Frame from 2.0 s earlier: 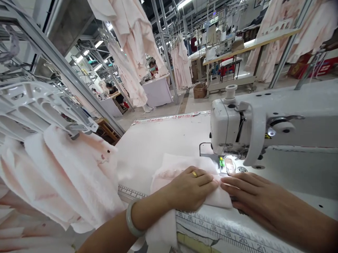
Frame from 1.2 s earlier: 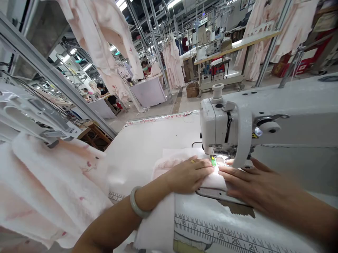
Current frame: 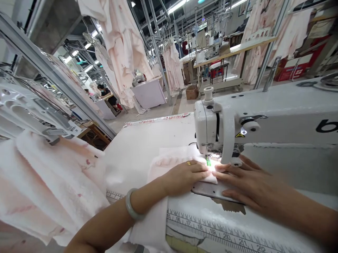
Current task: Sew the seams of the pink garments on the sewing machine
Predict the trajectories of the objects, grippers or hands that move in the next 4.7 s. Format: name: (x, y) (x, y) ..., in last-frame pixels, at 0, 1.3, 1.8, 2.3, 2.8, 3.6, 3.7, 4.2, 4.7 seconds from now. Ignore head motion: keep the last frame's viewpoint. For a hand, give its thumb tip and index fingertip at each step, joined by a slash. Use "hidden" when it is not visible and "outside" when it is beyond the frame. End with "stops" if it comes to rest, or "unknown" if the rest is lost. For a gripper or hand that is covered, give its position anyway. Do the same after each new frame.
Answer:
pink ruffled fabric strip: (158, 193) (164, 183) (164, 183) (160, 186) (173, 200) (187, 203) (186, 203) (185, 202) (183, 195)
left hand: (201, 176)/(211, 177) (200, 171)/(209, 171) (197, 166)/(207, 165) (180, 149)/(190, 147) (191, 177)/(188, 173) (210, 172)/(205, 174) (208, 171)/(204, 167) (201, 181)/(208, 172) (200, 175)/(209, 171)

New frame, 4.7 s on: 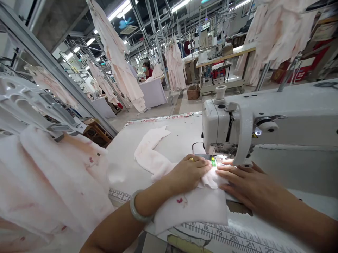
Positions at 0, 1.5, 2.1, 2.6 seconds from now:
pink ruffled fabric strip: (187, 195) (185, 185) (184, 183) (167, 172)
left hand: (205, 175)/(213, 171) (204, 169)/(211, 171) (202, 167)/(211, 166) (146, 185)/(142, 192)
right hand: (222, 184)/(214, 177) (227, 183)/(218, 171) (228, 178)/(220, 169) (219, 212)/(202, 186)

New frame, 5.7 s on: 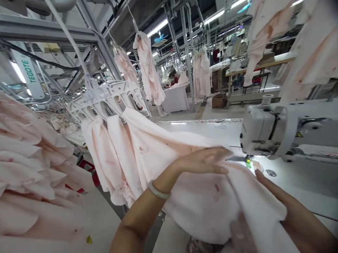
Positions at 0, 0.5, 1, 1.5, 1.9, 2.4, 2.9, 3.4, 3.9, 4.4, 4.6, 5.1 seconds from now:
large pink fleece garment: (193, 179) (187, 172) (188, 174) (187, 169) (190, 166) (185, 165) (183, 162) (182, 163) (188, 162) (191, 163) (190, 163) (183, 162)
left hand: (233, 172)/(235, 159) (210, 134)/(213, 129) (227, 161)/(234, 163) (229, 173)/(228, 172) (243, 163)/(231, 161) (243, 163)/(243, 164) (243, 173)/(243, 175) (249, 174)/(246, 175) (251, 174)/(243, 173) (249, 172)/(238, 170) (244, 174)/(237, 173) (245, 173)/(242, 172)

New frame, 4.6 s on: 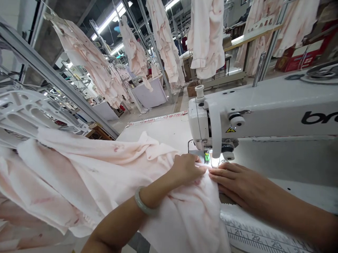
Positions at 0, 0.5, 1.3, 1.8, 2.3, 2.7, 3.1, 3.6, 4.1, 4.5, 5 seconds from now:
large pink fleece garment: (143, 176) (139, 175) (140, 174) (142, 171) (140, 178) (141, 178) (137, 170) (138, 169) stops
left hand: (203, 169)/(195, 171) (204, 168)/(203, 166) (201, 158)/(200, 158) (205, 178)/(206, 164) (198, 187)/(204, 186) (207, 203)/(212, 196) (208, 176)/(207, 170) (191, 167)/(195, 168) (198, 170)/(201, 166) (201, 177)/(207, 177) (203, 176)/(202, 183)
right hand: (216, 183)/(212, 186) (216, 183)/(210, 181) (217, 176)/(204, 169) (220, 213)/(218, 212) (229, 239)/(216, 237) (230, 229)/(222, 236) (226, 195)/(212, 193) (229, 223)/(213, 219) (218, 191)/(202, 174) (227, 203)/(222, 208) (227, 206)/(224, 211)

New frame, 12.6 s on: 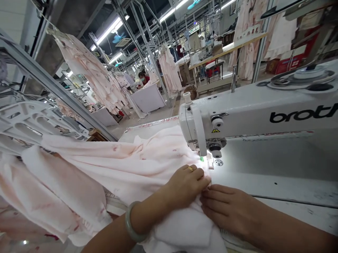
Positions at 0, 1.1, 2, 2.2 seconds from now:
left hand: (200, 184)/(204, 183) (207, 178)/(205, 182) (201, 178)/(206, 174) (196, 178)/(205, 175)
right hand: (210, 211)/(200, 215) (216, 214)/(207, 216) (211, 192)/(204, 200) (209, 185)/(203, 193)

